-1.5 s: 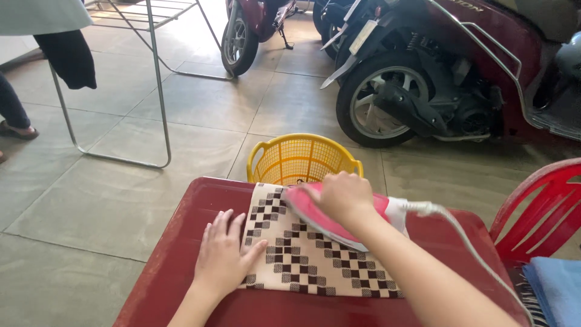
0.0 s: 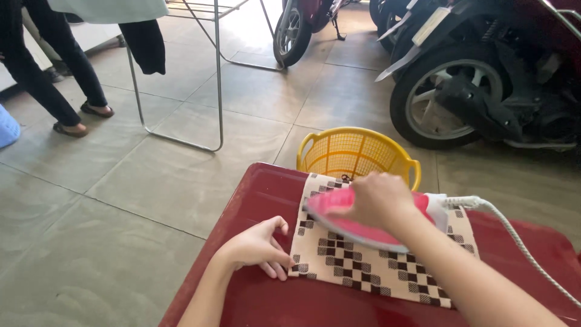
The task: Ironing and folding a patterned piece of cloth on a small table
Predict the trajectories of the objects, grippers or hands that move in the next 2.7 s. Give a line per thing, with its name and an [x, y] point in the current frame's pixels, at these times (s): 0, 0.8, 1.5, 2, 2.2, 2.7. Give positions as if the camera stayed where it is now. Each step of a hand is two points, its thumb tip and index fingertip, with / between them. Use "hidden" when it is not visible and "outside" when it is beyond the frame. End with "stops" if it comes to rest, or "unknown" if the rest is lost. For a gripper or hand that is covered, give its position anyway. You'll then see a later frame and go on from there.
pink and white iron: [374, 218] [395, 278] [425, 269] [420, 293] [452, 315] outside
left hand: [292, 266]/[285, 240] [315, 229]/[315, 209] [310, 230]/[314, 211] [310, 231]/[315, 212] [311, 232]/[315, 212] [296, 214]/[300, 204]
right hand: [322, 211]/[369, 212] [333, 265]/[381, 263] [371, 282]/[411, 260] [369, 313]/[417, 290] [394, 325]/[438, 298] outside

